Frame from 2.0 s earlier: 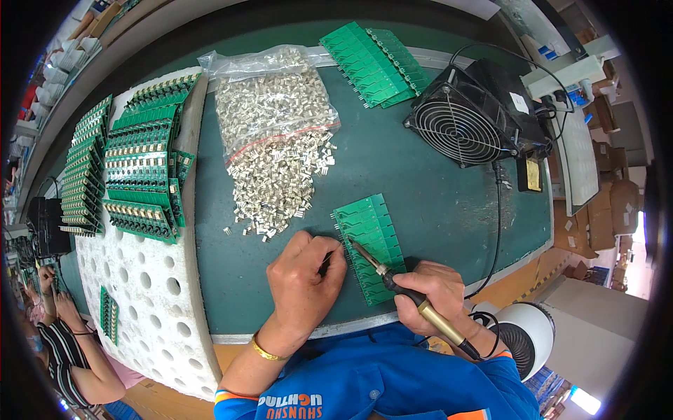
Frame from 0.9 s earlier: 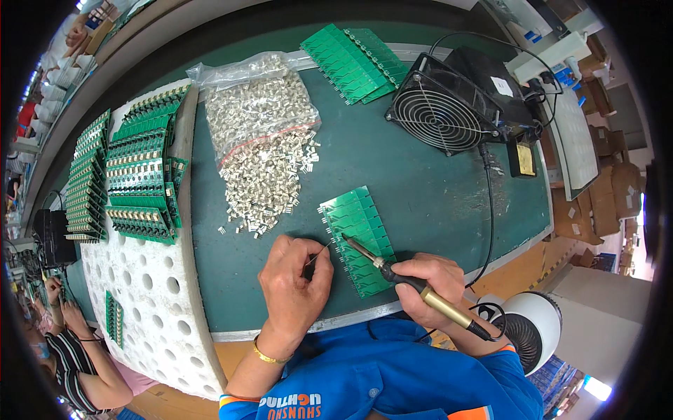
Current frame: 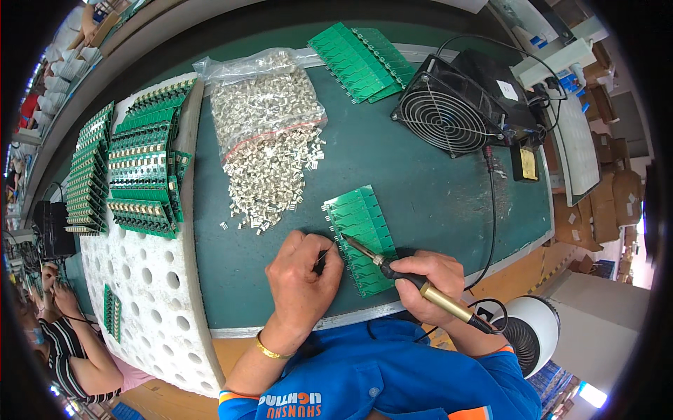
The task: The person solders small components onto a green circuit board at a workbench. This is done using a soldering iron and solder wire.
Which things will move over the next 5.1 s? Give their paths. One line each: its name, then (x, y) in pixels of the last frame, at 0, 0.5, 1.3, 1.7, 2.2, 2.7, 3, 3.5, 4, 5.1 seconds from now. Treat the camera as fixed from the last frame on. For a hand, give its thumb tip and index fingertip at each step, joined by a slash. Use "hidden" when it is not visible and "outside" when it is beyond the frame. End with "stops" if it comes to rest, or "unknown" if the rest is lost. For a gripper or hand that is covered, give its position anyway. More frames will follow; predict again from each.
soldering iron with gold and black handle: (415, 281) (416, 281) (416, 277) (416, 282) (415, 283) (409, 294) (409, 295) (407, 298) (416, 301) (396, 289)
thin silver solder wire: hidden hidden hidden hidden hidden hidden hidden hidden (325, 251) (362, 297)
left hand: (331, 246)/(327, 251) (331, 249)/(328, 252) (332, 247)/(331, 252) (333, 247)/(332, 252) (333, 247)/(330, 251) (334, 247)/(332, 252) (335, 245)/(333, 251) (335, 248)/(333, 251) (332, 248)/(326, 253) (356, 297)/(364, 291)
right hand: (395, 279)/(398, 265) (395, 279)/(398, 265) (398, 279)/(401, 260) (396, 280)/(399, 266) (395, 282)/(399, 262) (392, 292)/(396, 274) (391, 291)/(396, 273) (389, 294)/(393, 278) (396, 296)/(401, 280) (373, 300)/(381, 282)

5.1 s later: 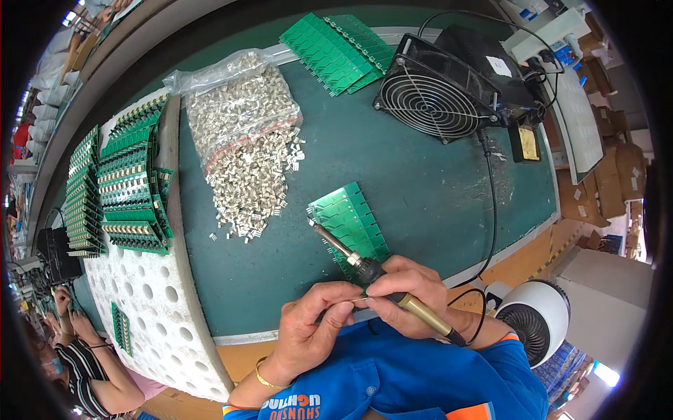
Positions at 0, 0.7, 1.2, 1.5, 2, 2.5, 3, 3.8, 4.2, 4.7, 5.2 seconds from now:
soldering iron with gold and black handle: (389, 291) (418, 290) (416, 285) (416, 283) (416, 283) (416, 284) (418, 277) (418, 278) (416, 287) (408, 302) (407, 307)
thin silver solder wire: (354, 300) (321, 279) (325, 273) (326, 272) (328, 272) (332, 273) (334, 271) stops
left hand: (348, 301)/(356, 294) (320, 287)/(317, 289) (325, 281)/(322, 285) (325, 282)/(323, 286) (325, 281)/(324, 286) (328, 280)/(327, 285) (330, 280)/(328, 286) stops
right hand: (367, 302)/(371, 285) (409, 304)/(403, 277) (401, 287)/(398, 273) (401, 284)/(396, 275) (401, 284)/(396, 277) (401, 285)/(395, 278) (402, 278)/(394, 271) (405, 277)/(396, 267) (399, 286)/(394, 277) (391, 303)/(391, 287) (390, 307)/(390, 292)

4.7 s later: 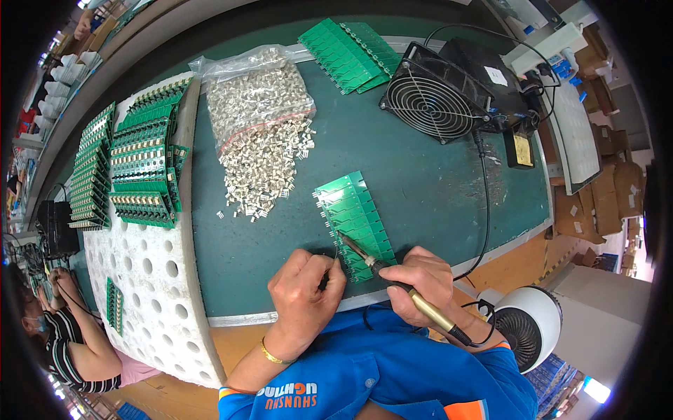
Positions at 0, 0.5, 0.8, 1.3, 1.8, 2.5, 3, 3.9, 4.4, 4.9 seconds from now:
soldering iron with gold and black handle: (404, 287) (403, 291) (403, 292) (401, 297) (397, 297) (384, 308) (410, 297) (417, 282) (415, 277) (415, 276)
right hand: (388, 287)/(388, 271) (386, 291)/(387, 276) (387, 294)/(388, 276) (386, 295)/(386, 279) (377, 301)/(382, 279) (363, 311)/(374, 288) (392, 304)/(398, 284) (400, 282)/(402, 268) (400, 279)/(400, 266) (400, 276)/(400, 266)

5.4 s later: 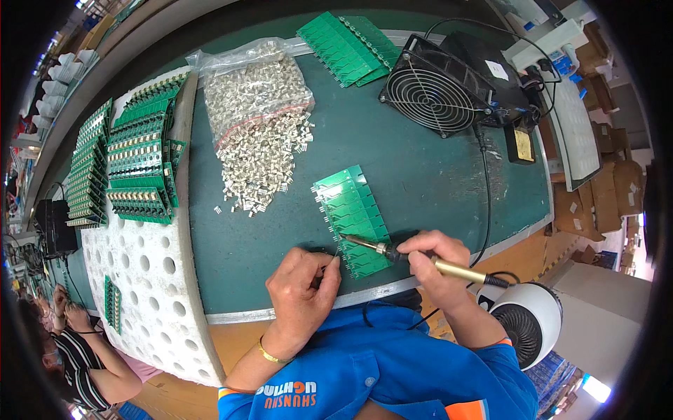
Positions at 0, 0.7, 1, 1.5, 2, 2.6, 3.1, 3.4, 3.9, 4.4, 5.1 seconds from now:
soldering iron with gold and black handle: (423, 259) (423, 262) (415, 277) (403, 296) (409, 291) (407, 296) (405, 299) (403, 302) (406, 300) (407, 295) (413, 297)
right hand: (408, 257)/(404, 248) (408, 258)/(405, 251) (398, 279)/(402, 264) (381, 300)/(394, 277) (387, 295)/(396, 275) (388, 296)/(397, 279) (385, 302)/(394, 282) (382, 308)/(393, 284) (385, 306)/(396, 282) (387, 297)/(395, 279) (395, 296)/(401, 281)

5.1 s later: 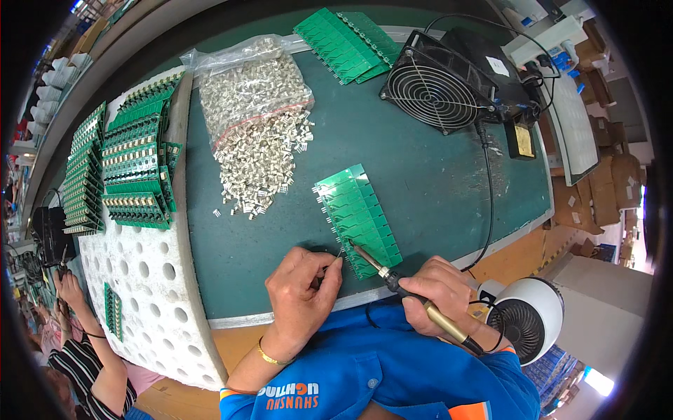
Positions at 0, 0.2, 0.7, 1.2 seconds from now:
soldering iron with gold and black handle: (417, 297) (421, 293) (428, 287) (430, 294)
thin silver solder wire: (340, 254) (337, 256) (326, 260) (333, 262)
left hand: (336, 262)/(334, 263) (334, 264)/(332, 265) (328, 266)/(319, 267) (329, 269)/(327, 268)
right hand: (400, 296)/(406, 281) (401, 294)/(408, 279) (413, 285)/(417, 268) (412, 288)/(418, 276)

